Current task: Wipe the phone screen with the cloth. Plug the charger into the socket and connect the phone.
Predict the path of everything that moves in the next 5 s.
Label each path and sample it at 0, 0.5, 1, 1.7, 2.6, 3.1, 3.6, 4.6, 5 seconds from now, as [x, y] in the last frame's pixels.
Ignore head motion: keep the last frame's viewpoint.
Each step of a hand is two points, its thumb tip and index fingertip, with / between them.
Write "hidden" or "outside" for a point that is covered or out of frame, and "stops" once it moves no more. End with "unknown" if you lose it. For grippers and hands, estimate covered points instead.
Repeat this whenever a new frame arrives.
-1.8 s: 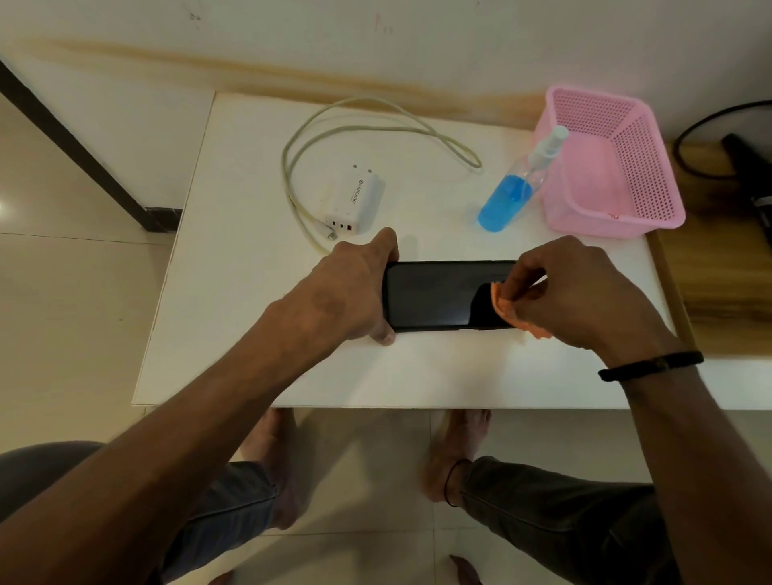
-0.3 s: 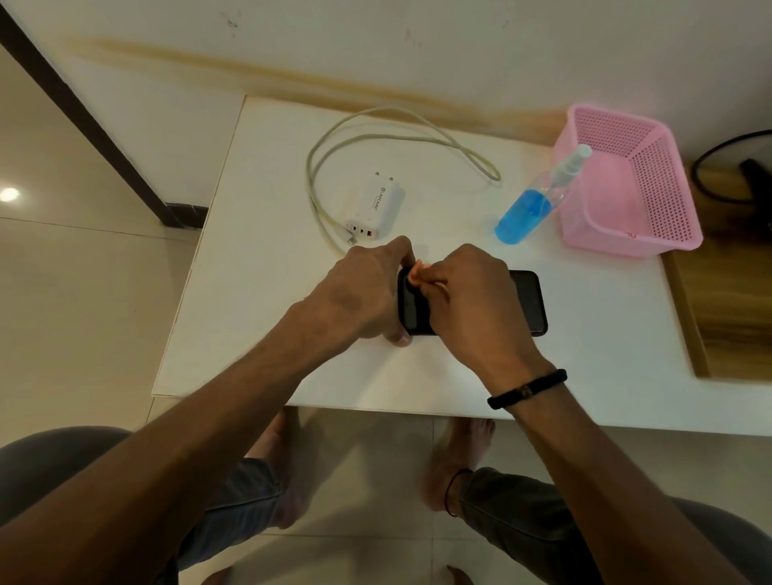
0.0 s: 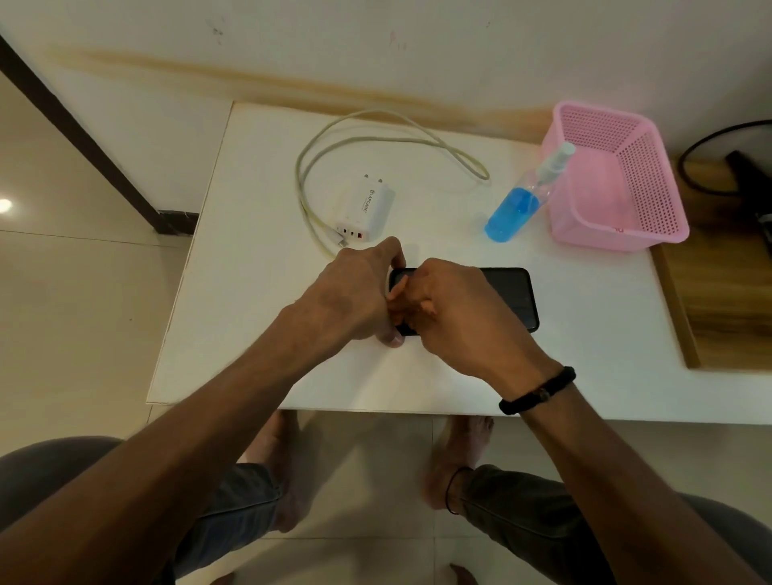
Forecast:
black smartphone: [470, 300] [465, 302] [465, 305] [457, 313] [470, 304] [467, 304] [471, 307] [450, 303] [450, 303]
orange cloth: [401, 296] [488, 325] [507, 324] [463, 270] [530, 290] [535, 281] [575, 294] [559, 279] [559, 279]
left hand: [403, 348]/[400, 276] [405, 345]/[404, 272] [475, 383]/[434, 265] [453, 369]/[438, 280] [457, 368]/[458, 230] [436, 360]/[450, 223] [459, 333]/[463, 217] [401, 241]/[374, 194] [341, 192]/[334, 185]
right hand: [401, 316]/[382, 301] [503, 331]/[471, 327] [508, 337]/[496, 329] [461, 263]/[456, 265] [517, 280]/[529, 282] [564, 270]/[541, 257] [584, 262]/[579, 263] [517, 263]/[528, 265] [369, 215]/[390, 201]

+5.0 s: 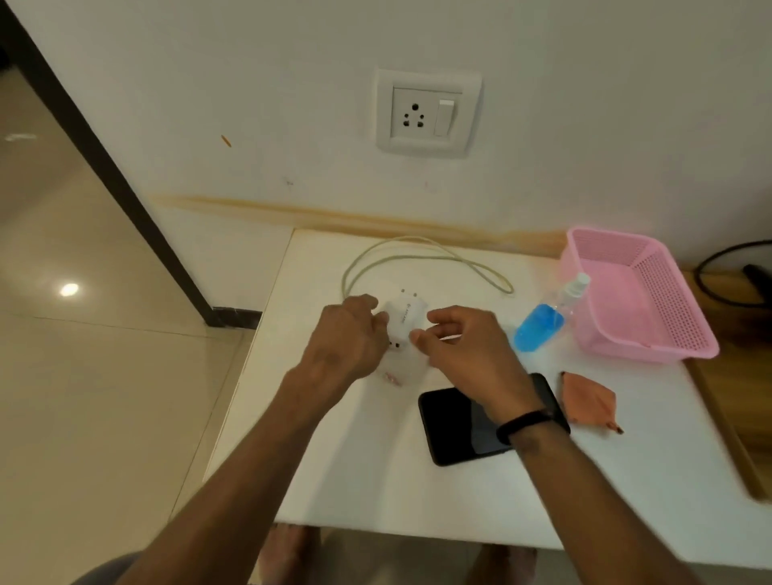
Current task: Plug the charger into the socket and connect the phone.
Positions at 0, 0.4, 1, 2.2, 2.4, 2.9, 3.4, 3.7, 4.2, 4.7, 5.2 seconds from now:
white charger plug: [404, 320] [403, 314] [415, 289] [411, 148] [412, 142] stops
white charging cable: [425, 257] [425, 257] [425, 257] [425, 257] [425, 257] [425, 257] [425, 257] [425, 257] [399, 259] [413, 262] [416, 264]
left hand: [383, 309]/[376, 299] [390, 307]/[392, 323] [397, 297]/[394, 283] [394, 164]/[385, 152] [396, 157]/[390, 148] [389, 147]/[390, 146] [368, 338]/[379, 310] [375, 367]/[389, 339] [369, 358]/[365, 352] [334, 342]/[355, 321] [356, 309]/[362, 304]
right hand: [408, 330]/[425, 315] [386, 341]/[393, 326] [410, 315]/[424, 287] [411, 165]/[447, 122] [414, 153]/[447, 127] [417, 138]/[456, 112] [414, 134]/[443, 102] [424, 153]/[451, 114] [440, 167]/[429, 172] [375, 354]/[379, 345] [392, 303]/[391, 298]

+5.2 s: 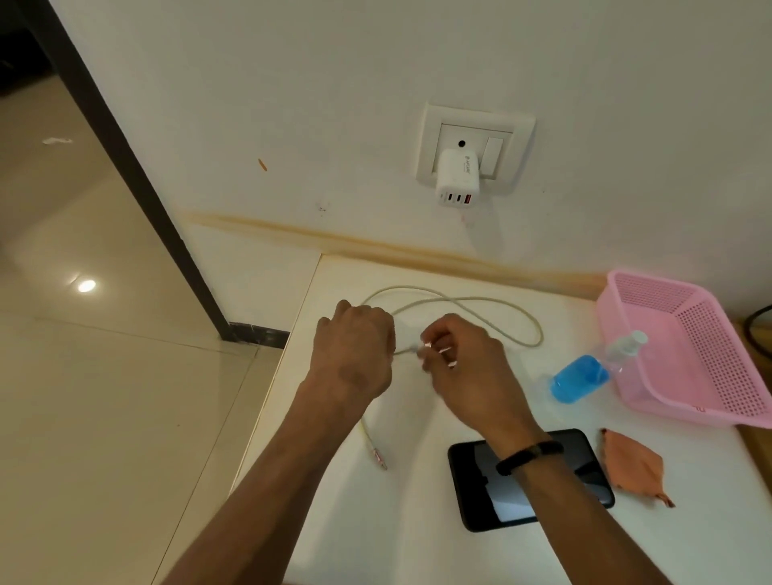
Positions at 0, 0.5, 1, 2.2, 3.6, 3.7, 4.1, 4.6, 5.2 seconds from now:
black smartphone: [528, 479] [528, 479] [528, 479] [528, 479] [528, 479] [528, 479] [503, 460] [523, 377] [520, 378]
white charging cable: [446, 299] [465, 266] [457, 259] [451, 249] [460, 331] [462, 332] [473, 323] [493, 288] [497, 294]
left hand: [386, 347]/[392, 342] [461, 264]/[455, 246] [450, 269]/[452, 252] [446, 252]/[441, 248] [397, 473]/[406, 449] [411, 456]/[411, 446] [394, 414]/[396, 407] [457, 331]/[464, 335] [477, 344]/[473, 351]
right hand: [425, 345]/[425, 339] [473, 229]/[475, 219] [459, 224]/[461, 219] [459, 207]/[461, 206] [530, 553]/[492, 439] [534, 555]/[489, 434] [501, 495]/[474, 395] [494, 424]/[526, 332] [497, 424]/[530, 333]

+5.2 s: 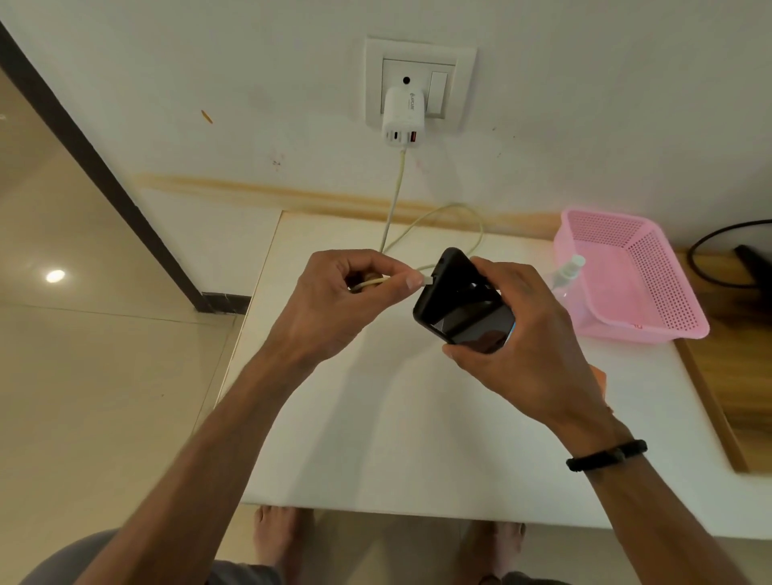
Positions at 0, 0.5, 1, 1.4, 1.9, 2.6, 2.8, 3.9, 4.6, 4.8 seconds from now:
black smartphone: [468, 306] [464, 314] [456, 320] [453, 323] [452, 324] [448, 331] [443, 353] [429, 379] [436, 390] [436, 390]
white charging cable: [428, 216] [431, 213] [430, 215] [430, 218] [428, 219] [424, 221] [427, 278] [427, 291] [395, 231] [395, 231]
left hand: [419, 271]/[418, 280] [418, 284]/[408, 297] [412, 286]/[400, 301] [410, 290]/[397, 303] [409, 288]/[401, 308] [398, 264]/[400, 305] [369, 239]/[380, 279] [411, 308]/[405, 322] [414, 200]/[407, 165] [427, 214]/[420, 164]
right hand: [450, 351]/[477, 264] [455, 353]/[472, 268] [447, 358]/[463, 272] [444, 359]/[461, 274] [443, 364]/[461, 276] [441, 372]/[451, 283] [444, 387]/[427, 307] [449, 409]/[383, 357] [464, 240]/[466, 145] [435, 214]/[441, 109]

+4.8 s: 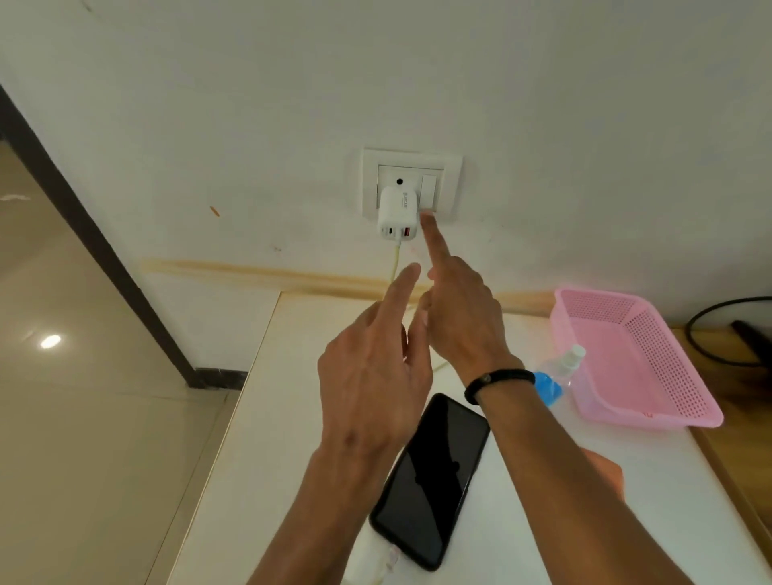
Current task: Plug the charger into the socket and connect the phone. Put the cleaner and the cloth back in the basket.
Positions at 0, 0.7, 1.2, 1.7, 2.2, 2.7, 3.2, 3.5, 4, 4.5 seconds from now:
spray bottle of blue cleaner: [555, 379] [555, 379] [555, 379] [555, 379] [555, 379] [555, 379] [559, 363] [529, 338] [496, 335] [503, 341]
clear bottle cap: hidden hidden hidden hidden hidden hidden hidden hidden [491, 397] [551, 342]
left hand: [422, 310]/[414, 262] [419, 313]/[419, 270] [416, 311]/[418, 271] [421, 311]/[425, 277] [511, 347]/[503, 319] [475, 371]/[477, 345] [543, 391]/[530, 350] [546, 352]/[516, 326] [519, 343]/[486, 317] [525, 340]/[491, 319]
right hand: [431, 301]/[432, 209] [429, 289]/[430, 195] [423, 299]/[428, 205] [430, 304]/[437, 223] [596, 331]/[616, 286] [551, 393]/[579, 348] [549, 358]/[566, 340] [568, 326]/[560, 327] [501, 420]/[481, 386] [553, 333]/[566, 339]

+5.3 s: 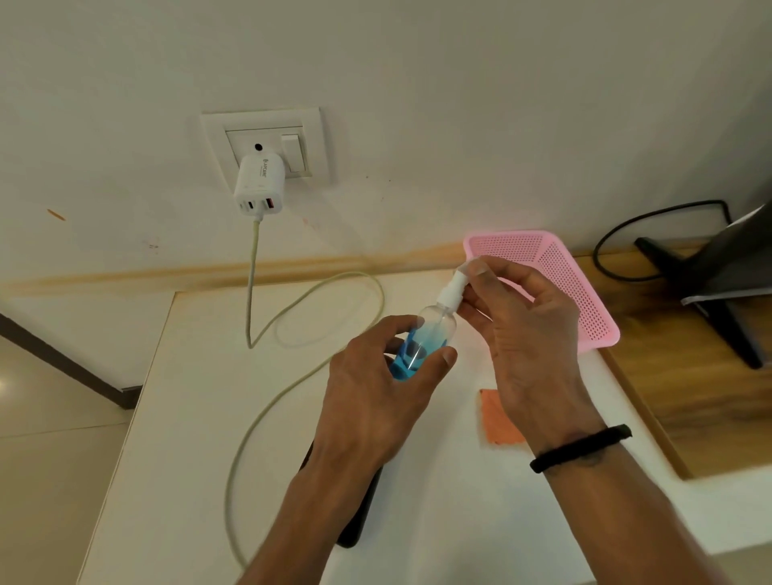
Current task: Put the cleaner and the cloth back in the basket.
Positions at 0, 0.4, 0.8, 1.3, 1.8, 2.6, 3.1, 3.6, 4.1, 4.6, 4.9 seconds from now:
spray bottle of blue cleaner: [431, 330] [419, 321] [407, 316] [422, 324] [490, 295] [522, 284] [516, 292] [510, 277] [499, 258] stops
clear bottle cap: [468, 269] [445, 267] [430, 265] [451, 271] [541, 248] [543, 254] [528, 263] [525, 247] [511, 223] stops
left hand: [453, 342]/[419, 307] [446, 330]/[408, 298] [434, 330]/[398, 296] [455, 338]/[420, 316] [475, 357]/[434, 293] [481, 356]/[458, 308] [478, 353]/[457, 311] [481, 357]/[460, 315] [485, 379]/[466, 338] [470, 382]/[449, 341] [465, 400]/[444, 374]
right hand: [476, 268]/[483, 259] [425, 285]/[456, 249] [394, 312]/[439, 246] [411, 317]/[459, 250] [495, 278]/[527, 242] [512, 277]/[539, 253] [503, 288]/[527, 266] [503, 276]/[525, 250] [488, 260]/[513, 236] [479, 339]/[502, 314] [512, 384]/[520, 378]

